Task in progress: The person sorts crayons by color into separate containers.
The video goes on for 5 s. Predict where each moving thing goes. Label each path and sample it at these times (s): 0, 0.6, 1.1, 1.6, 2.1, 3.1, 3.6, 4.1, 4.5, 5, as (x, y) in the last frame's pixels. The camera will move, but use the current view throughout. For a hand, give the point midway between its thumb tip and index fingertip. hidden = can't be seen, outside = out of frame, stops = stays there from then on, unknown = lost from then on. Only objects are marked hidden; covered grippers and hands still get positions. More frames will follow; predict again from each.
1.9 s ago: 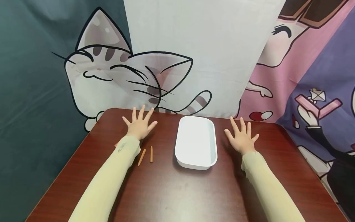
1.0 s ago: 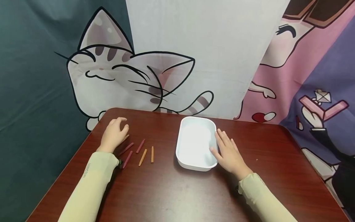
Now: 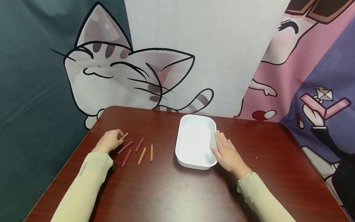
orange crayon: (124, 137) (129, 134) (150, 129) (177, 129) (194, 138) (202, 146) stops
left hand: (121, 139) (126, 135) (149, 129) (177, 129) (194, 139) (177, 130) (138, 132) (127, 143) (126, 146) (126, 147)

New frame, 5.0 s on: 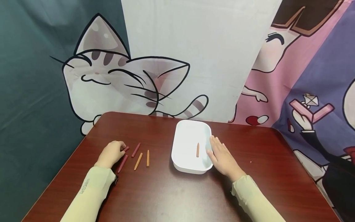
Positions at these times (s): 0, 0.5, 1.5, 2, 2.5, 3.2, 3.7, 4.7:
purple crayon: (125, 150) (125, 150) (144, 142) (164, 140) (181, 141) (195, 150) stops
left hand: (123, 152) (122, 152) (145, 138) (166, 137) (182, 139) (190, 143) (180, 143) (124, 153)

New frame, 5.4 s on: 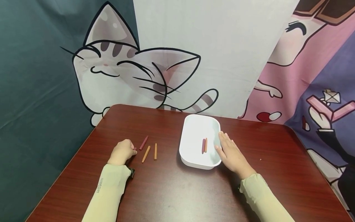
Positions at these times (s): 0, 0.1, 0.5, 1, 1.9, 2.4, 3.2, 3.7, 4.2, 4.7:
purple crayon: (134, 150) (134, 151) (133, 144) (139, 143) (174, 137) (194, 137) (200, 144) stops
left hand: (133, 154) (133, 153) (131, 147) (141, 136) (176, 131) (196, 131) (198, 134) (172, 126) (144, 128) (144, 138)

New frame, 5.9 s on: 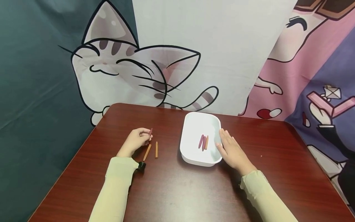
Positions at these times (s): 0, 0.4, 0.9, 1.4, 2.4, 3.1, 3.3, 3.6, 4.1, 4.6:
purple crayon: (149, 136) (158, 136) (172, 138) (193, 136) (199, 140) stops
orange crayon: (147, 152) (147, 152) (147, 152) (147, 152) (147, 152) (147, 152) (147, 152) (147, 152) (149, 148) (148, 145)
left hand: (149, 135) (159, 134) (174, 137) (194, 134) (193, 131) (160, 134) (152, 137) (150, 144) (148, 151) (146, 148)

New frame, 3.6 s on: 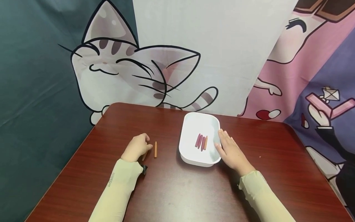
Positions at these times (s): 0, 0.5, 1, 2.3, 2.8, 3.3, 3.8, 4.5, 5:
orange crayon: (145, 155) (148, 147) (148, 144) (170, 141) (183, 135) (193, 133) (195, 140) stops
left hand: (149, 144) (147, 150) (145, 147) (172, 135) (186, 129) (195, 129) (194, 129) (169, 126) (155, 138)

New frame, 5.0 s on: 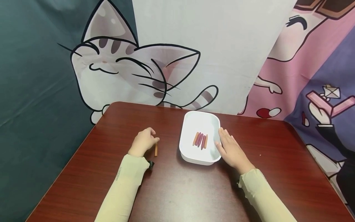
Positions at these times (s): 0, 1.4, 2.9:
orange crayon: (156, 149) (158, 135) (188, 130)
left hand: (155, 137) (156, 139) (189, 127)

